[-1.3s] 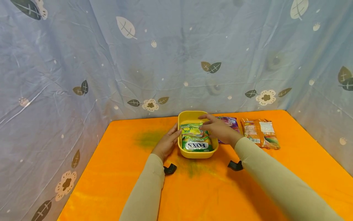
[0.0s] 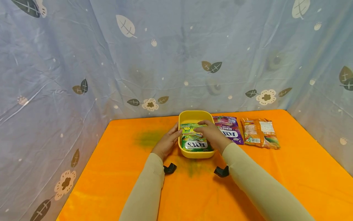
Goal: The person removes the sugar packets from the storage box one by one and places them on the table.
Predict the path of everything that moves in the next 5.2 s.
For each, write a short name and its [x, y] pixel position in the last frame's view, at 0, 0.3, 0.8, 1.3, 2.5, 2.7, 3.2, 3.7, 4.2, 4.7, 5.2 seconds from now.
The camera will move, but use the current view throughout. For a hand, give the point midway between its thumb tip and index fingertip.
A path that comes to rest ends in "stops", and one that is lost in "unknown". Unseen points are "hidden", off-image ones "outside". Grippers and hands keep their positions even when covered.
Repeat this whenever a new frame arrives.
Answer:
green Fox's candy packet: [196, 138] [195, 137] [196, 138] [195, 137] [195, 136] [195, 135] [195, 133] [195, 128] [199, 126] [211, 124] [220, 127]
right hand: [197, 126] [198, 126] [192, 131] [191, 132] [192, 131] [192, 130] [194, 127] [197, 121] [201, 120] [214, 118] [222, 121]

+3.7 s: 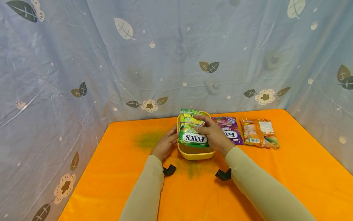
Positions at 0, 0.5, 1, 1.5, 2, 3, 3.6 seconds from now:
green Fox's candy packet: [194, 128] [198, 127] [210, 125] [219, 127] [227, 129] [237, 147] [236, 157]
right hand: [196, 122] [200, 121] [213, 119] [221, 121] [229, 122] [237, 141] [235, 149]

